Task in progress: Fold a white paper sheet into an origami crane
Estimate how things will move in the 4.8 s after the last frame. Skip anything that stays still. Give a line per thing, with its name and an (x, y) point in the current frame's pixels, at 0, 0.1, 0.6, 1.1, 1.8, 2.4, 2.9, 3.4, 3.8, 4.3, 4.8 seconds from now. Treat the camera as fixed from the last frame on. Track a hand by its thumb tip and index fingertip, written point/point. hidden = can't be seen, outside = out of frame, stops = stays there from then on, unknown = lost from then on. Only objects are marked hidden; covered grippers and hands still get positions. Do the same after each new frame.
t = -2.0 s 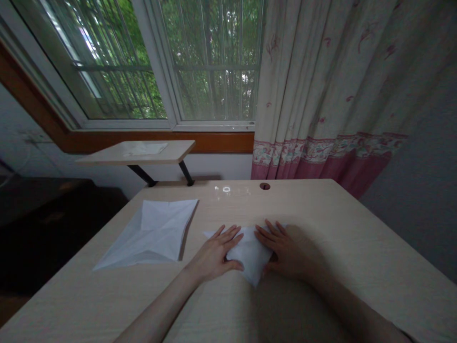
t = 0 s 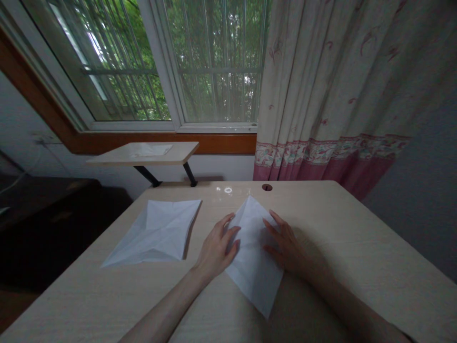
white square paper sheet: (252, 251) (252, 251) (252, 251) (254, 249) (254, 248) (254, 248) (255, 247) (254, 247) (255, 246) (252, 247) (239, 250)
left hand: (236, 240)/(240, 229) (236, 241)/(241, 230) (241, 247)/(243, 235) (245, 253)/(245, 235) (247, 261)/(246, 235) (247, 261)/(246, 234) (248, 262)/(247, 234) (248, 261)/(247, 234) (248, 262)/(245, 233) (246, 250)/(245, 231) (217, 218)/(226, 215)
right hand: (267, 244)/(265, 221) (266, 245)/(264, 221) (266, 244)/(261, 225) (266, 239)/(268, 219) (266, 238)/(273, 216) (268, 236)/(273, 215) (274, 235)/(275, 213) (279, 233)/(273, 214) (271, 231)/(291, 208) (264, 250)/(260, 226) (258, 259)/(249, 236)

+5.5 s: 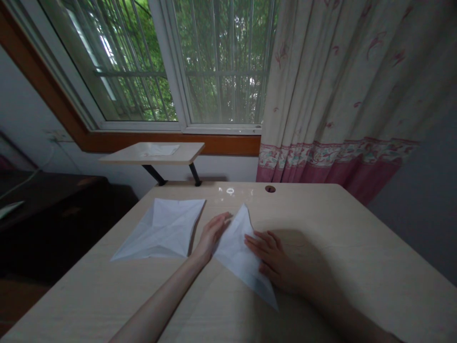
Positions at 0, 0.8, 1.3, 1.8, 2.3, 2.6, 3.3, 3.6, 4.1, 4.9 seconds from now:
white square paper sheet: (239, 251) (240, 253) (241, 253) (242, 253) (245, 249) (251, 234) (257, 225) (258, 222) (262, 225) (262, 225)
left hand: (226, 219)/(229, 215) (236, 232)/(236, 219) (239, 237)/(242, 224) (238, 241)/(241, 228) (234, 236)/(241, 231) (235, 242)/(247, 238) (248, 264)/(255, 247) (246, 256)/(252, 243) (250, 261)/(254, 244) (247, 254)/(252, 245)
right hand: (257, 268)/(247, 243) (259, 263)/(247, 247) (257, 265)/(246, 252) (258, 261)/(249, 255) (262, 260)/(251, 254) (264, 250)/(256, 242) (270, 245)/(262, 238) (266, 247)/(259, 238) (270, 246)/(260, 242) (271, 248)/(261, 244)

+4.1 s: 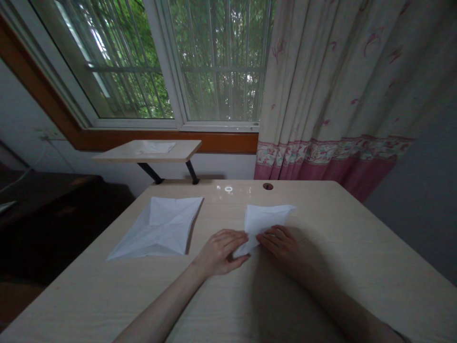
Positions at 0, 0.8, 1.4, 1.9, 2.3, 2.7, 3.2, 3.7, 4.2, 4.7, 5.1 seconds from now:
white square paper sheet: (259, 222) (260, 222) (258, 219) (253, 223) (251, 223) (244, 222) (241, 222) stops
left hand: (247, 258)/(251, 241) (245, 251)/(249, 242) (232, 240)/(239, 236) (221, 231)/(229, 220) (237, 240)/(246, 228) (241, 241)/(244, 225) (239, 238)/(241, 227) (236, 235)/(241, 228) (238, 239)/(244, 229) (239, 240)/(241, 223) (239, 239)/(241, 223)
right hand: (267, 243)/(258, 240) (269, 245)/(258, 241) (268, 241)/(259, 233) (276, 227)/(276, 214) (276, 227)/(272, 222) (275, 230)/(271, 220) (273, 228)/(270, 232) (278, 227)/(274, 221) (261, 253)/(249, 240) stops

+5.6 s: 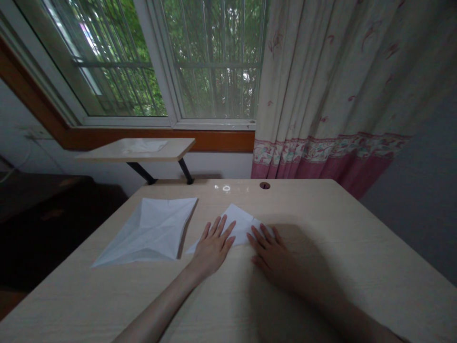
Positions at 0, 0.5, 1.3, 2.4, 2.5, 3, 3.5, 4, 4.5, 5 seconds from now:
white square paper sheet: (238, 227) (236, 226) (237, 226) (241, 228) (242, 227) (244, 225) (245, 246) (244, 241) (244, 233) (243, 232)
left hand: (233, 238)/(236, 223) (233, 238)/(227, 220) (228, 235)/(227, 221) (219, 232)/(228, 227) (220, 234)/(230, 229) (223, 243)/(232, 230) (231, 236)/(238, 236) (246, 259)/(245, 235) (235, 240)/(238, 231) (228, 235)/(233, 230)
right hand: (256, 257)/(248, 237) (257, 257)/(248, 238) (256, 253)/(251, 236) (270, 234)/(268, 215) (273, 234)/(270, 215) (282, 234)/(272, 223) (263, 239)/(255, 233) (264, 240)/(257, 230) (262, 247)/(256, 236) (257, 275)/(248, 243)

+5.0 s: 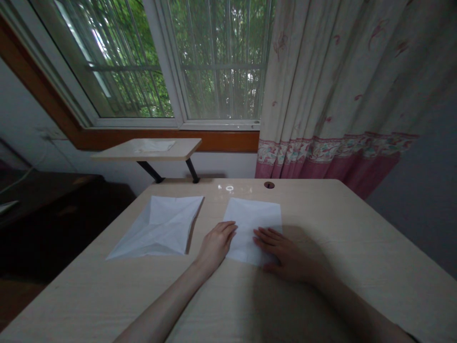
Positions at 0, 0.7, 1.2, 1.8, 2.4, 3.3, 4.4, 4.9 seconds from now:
white square paper sheet: (248, 230) (250, 229) (251, 228) (252, 228) (252, 227) (254, 225) (260, 224) (260, 225)
left hand: (233, 233)/(239, 228) (243, 242)/(246, 236) (253, 267)/(250, 242) (252, 256)/(253, 251) (248, 244)/(251, 245) (253, 263)/(248, 244) (247, 242)/(241, 243) (247, 246)/(238, 247)
right hand: (262, 272)/(253, 240) (264, 262)/(254, 238) (265, 259)/(255, 235) (264, 255)/(256, 237) (275, 261)/(258, 243) (274, 238)/(267, 244) (281, 223)/(287, 235) (280, 221)/(289, 230)

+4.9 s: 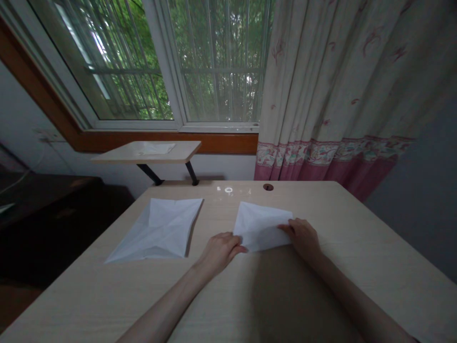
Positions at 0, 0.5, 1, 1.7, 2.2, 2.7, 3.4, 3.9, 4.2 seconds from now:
white square paper sheet: (259, 227) (260, 226) (259, 226) (252, 225) (249, 227) stops
left hand: (247, 249)/(237, 250) (249, 251)/(243, 254) (245, 247)/(250, 236) (249, 253)/(251, 241) (248, 255)/(254, 250) (250, 255)/(255, 255) (251, 258)/(261, 247) stops
right hand: (279, 223)/(288, 232) (282, 221)/(287, 230) (283, 229)/(280, 222) (275, 241)/(264, 234) (270, 238)/(264, 234) stops

